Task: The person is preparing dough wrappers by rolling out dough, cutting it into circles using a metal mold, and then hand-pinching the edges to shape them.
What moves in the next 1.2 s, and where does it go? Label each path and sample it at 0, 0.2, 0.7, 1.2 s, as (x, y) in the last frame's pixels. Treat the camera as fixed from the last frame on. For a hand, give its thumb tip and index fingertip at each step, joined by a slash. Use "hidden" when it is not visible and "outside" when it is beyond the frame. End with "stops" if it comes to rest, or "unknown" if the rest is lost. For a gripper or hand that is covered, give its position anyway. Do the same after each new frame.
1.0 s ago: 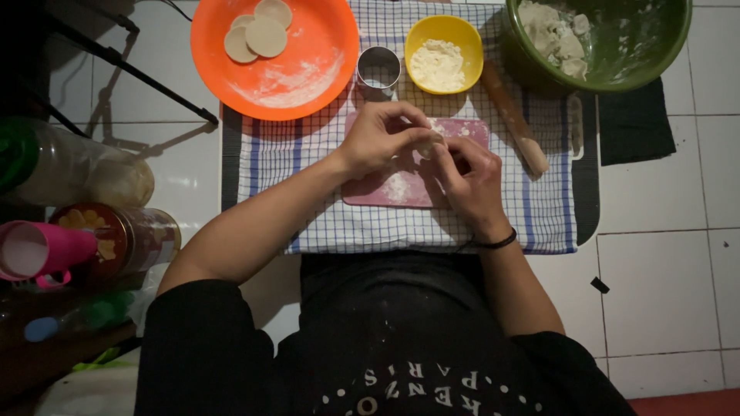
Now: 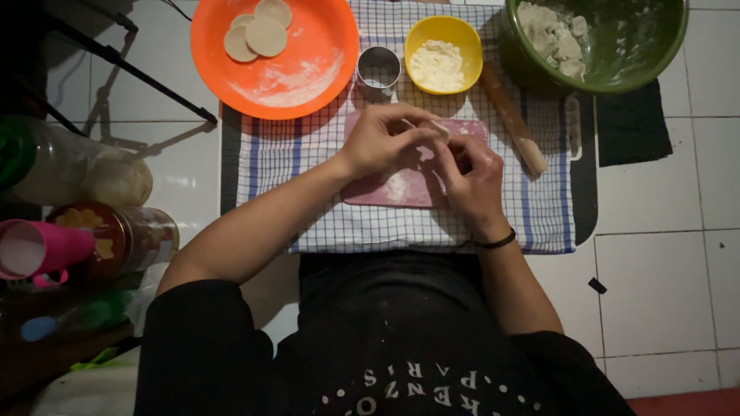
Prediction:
left hand: (439, 134)/(441, 119) (438, 143)/(437, 133) (444, 154)/(446, 127) (437, 139)/(444, 124)

